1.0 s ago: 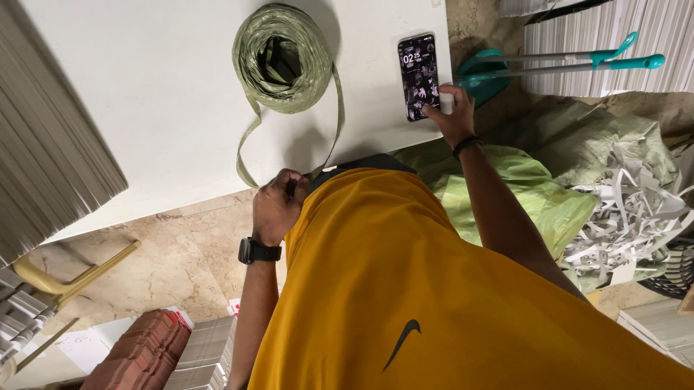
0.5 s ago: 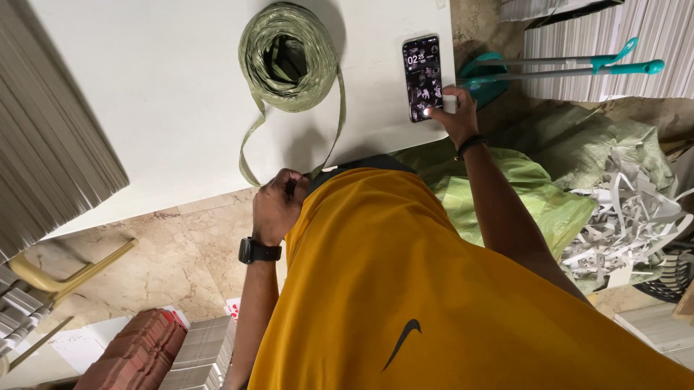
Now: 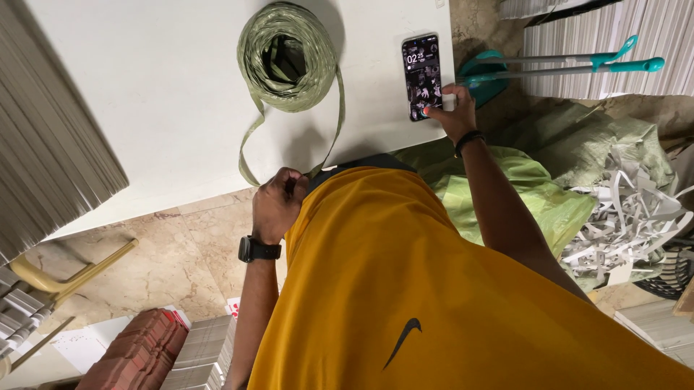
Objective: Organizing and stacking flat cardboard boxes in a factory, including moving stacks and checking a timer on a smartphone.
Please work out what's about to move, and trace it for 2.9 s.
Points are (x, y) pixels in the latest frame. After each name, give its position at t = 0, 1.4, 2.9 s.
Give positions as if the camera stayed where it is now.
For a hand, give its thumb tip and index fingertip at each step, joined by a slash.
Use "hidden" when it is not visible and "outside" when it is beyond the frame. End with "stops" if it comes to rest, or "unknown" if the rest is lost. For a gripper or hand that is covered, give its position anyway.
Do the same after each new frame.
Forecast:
green plastic twine strand: (314, 172) (314, 173) (266, 188)
left hand: (302, 180)/(300, 182) (302, 182)/(301, 183) (174, 180)/(181, 179)
right hand: (425, 110)/(445, 93) (418, 86)/(420, 90) (361, 181)/(373, 181)

